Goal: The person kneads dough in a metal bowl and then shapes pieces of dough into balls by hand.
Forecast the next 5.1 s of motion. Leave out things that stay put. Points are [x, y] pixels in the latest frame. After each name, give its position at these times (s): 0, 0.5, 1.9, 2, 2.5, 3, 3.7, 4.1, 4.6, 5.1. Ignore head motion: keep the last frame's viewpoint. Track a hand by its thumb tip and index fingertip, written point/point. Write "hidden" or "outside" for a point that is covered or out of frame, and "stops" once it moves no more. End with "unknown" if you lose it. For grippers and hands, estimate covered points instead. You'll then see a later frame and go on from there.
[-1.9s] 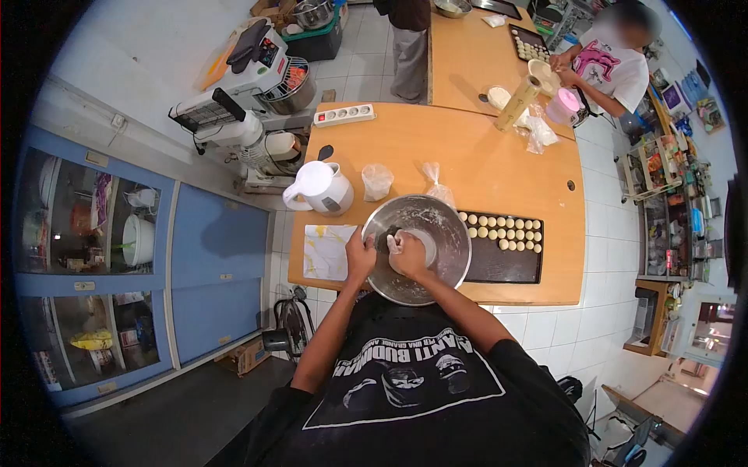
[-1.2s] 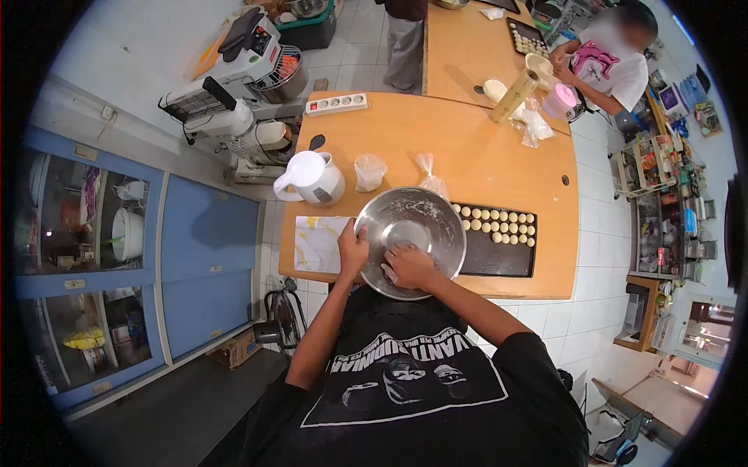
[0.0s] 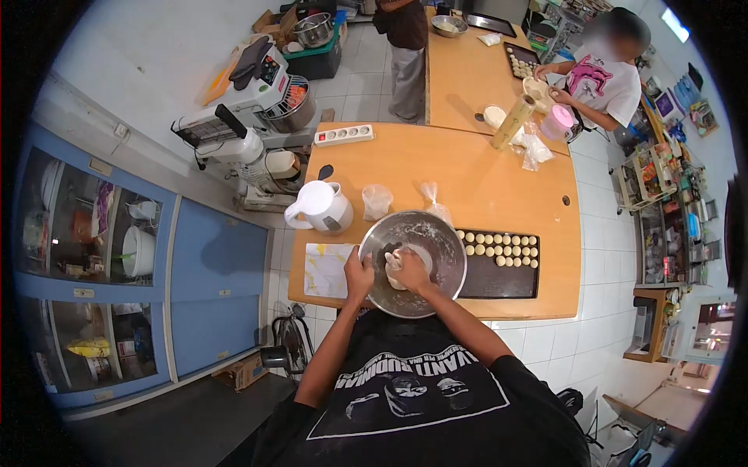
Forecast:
right hand: [386, 264]/[393, 259] [387, 268]/[397, 262] [394, 283]/[397, 273] [386, 280]/[394, 274] [390, 246]/[398, 259] [404, 288]/[398, 269] [381, 270]/[390, 264] [399, 253]/[398, 254] [391, 265]/[393, 268] [415, 272]/[421, 256]

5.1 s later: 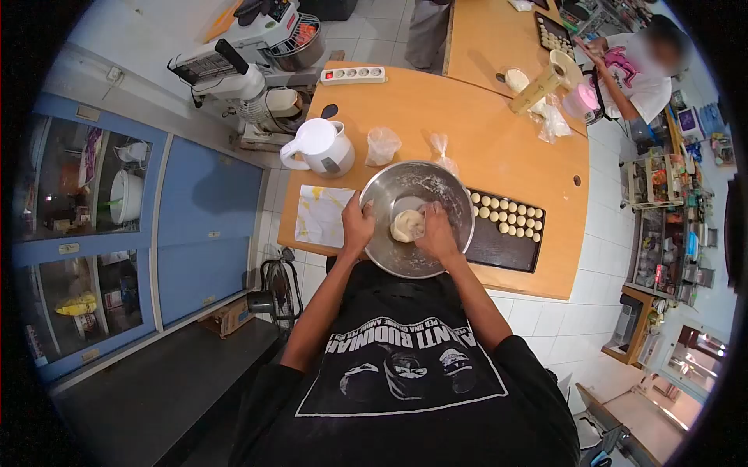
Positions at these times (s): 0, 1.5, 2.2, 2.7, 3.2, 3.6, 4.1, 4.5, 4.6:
lump of pale dough: [407, 225] [396, 237] [393, 236] [392, 230] [397, 251] [390, 236] [396, 225] [393, 237] [391, 239]
right hand: [415, 227]/[424, 210] [389, 233]/[397, 218] [384, 226]/[396, 227] [383, 223]/[393, 221] [387, 246]/[395, 241] [381, 223]/[391, 231] [384, 213]/[392, 216] [387, 234]/[387, 216] [383, 237]/[383, 221]

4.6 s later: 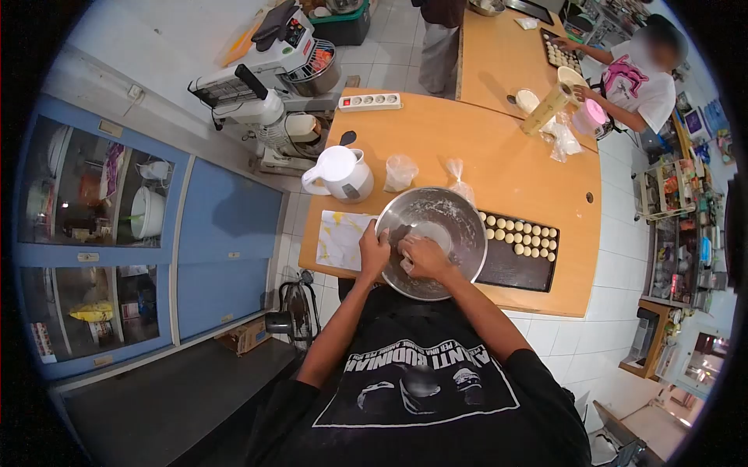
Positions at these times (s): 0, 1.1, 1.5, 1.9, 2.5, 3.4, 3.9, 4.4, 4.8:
lump of pale dough: [409, 263] [424, 260] [414, 252] [419, 249] [424, 267] [429, 253] [431, 274] [414, 272] [430, 257]
right hand: [401, 260]/[402, 246] [418, 259]/[419, 246] [405, 243]/[415, 249] [403, 232]/[412, 238] [415, 261]/[422, 255] [425, 253]/[430, 243] [424, 282]/[426, 269] [412, 273]/[408, 251] [424, 259]/[424, 239]

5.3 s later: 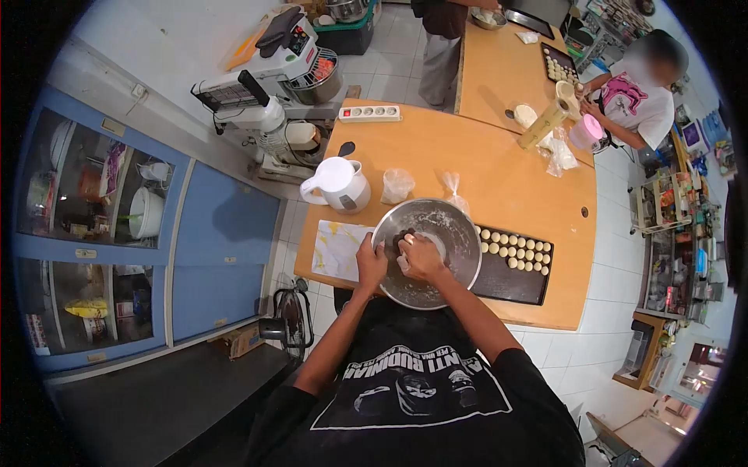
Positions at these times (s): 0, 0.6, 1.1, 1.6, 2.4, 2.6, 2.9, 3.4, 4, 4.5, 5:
lump of pale dough: [408, 260] [404, 254] [407, 260] [418, 270] [412, 253] [412, 253] [412, 252] [417, 261] [418, 249] [419, 254] [418, 270]
right hand: [400, 260]/[403, 249] [398, 248]/[404, 247] [398, 253]/[404, 247] [414, 270]/[415, 255] [403, 242]/[410, 245] [403, 241]/[411, 244] [404, 252]/[411, 248] [412, 258]/[417, 256] [411, 237]/[420, 245] [411, 245]/[420, 243] [413, 272]/[413, 260]

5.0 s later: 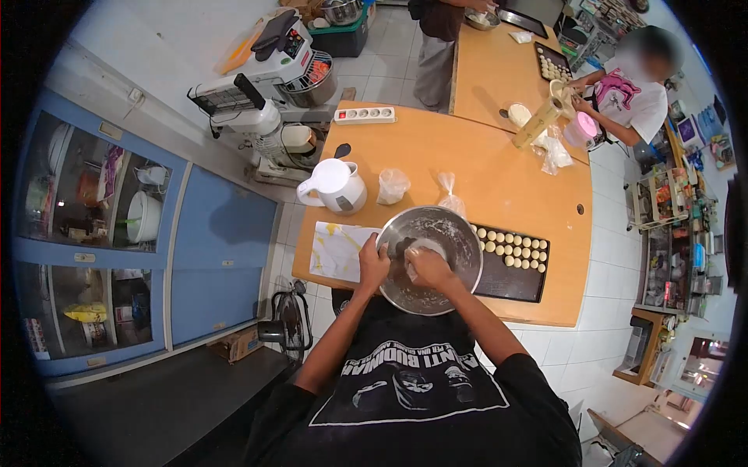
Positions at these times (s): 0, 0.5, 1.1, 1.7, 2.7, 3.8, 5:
right hand: [410, 271]/[410, 259] [401, 257]/[406, 252] [418, 259]/[421, 245] [399, 267]/[403, 262] [413, 273]/[418, 251] [404, 254]/[411, 251] [399, 257]/[408, 263]

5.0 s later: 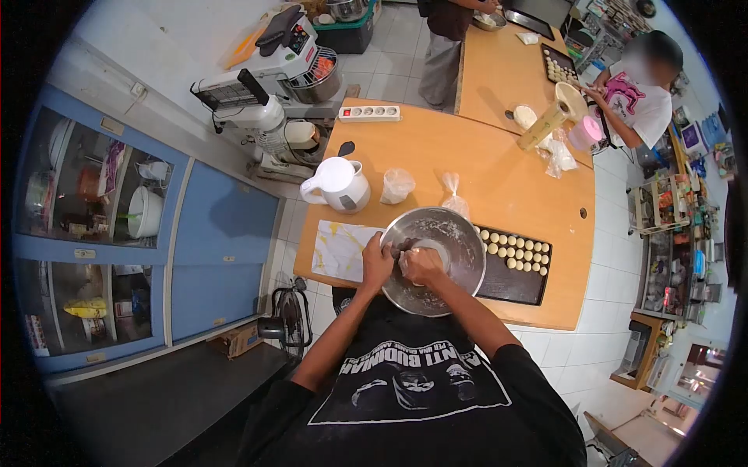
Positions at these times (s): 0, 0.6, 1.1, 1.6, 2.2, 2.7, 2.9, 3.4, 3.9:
lump of pale dough: [409, 266] [424, 279] [417, 267] [406, 259] [414, 272] [411, 269] [408, 265] [416, 268] [412, 273]
right hand: [402, 257]/[411, 264] [415, 278]/[419, 263] [409, 261]/[409, 253] [398, 250]/[406, 253] [408, 272]/[415, 264] [398, 264]/[410, 266] [397, 258]/[410, 262] [410, 272]/[413, 257] [401, 262]/[409, 260]

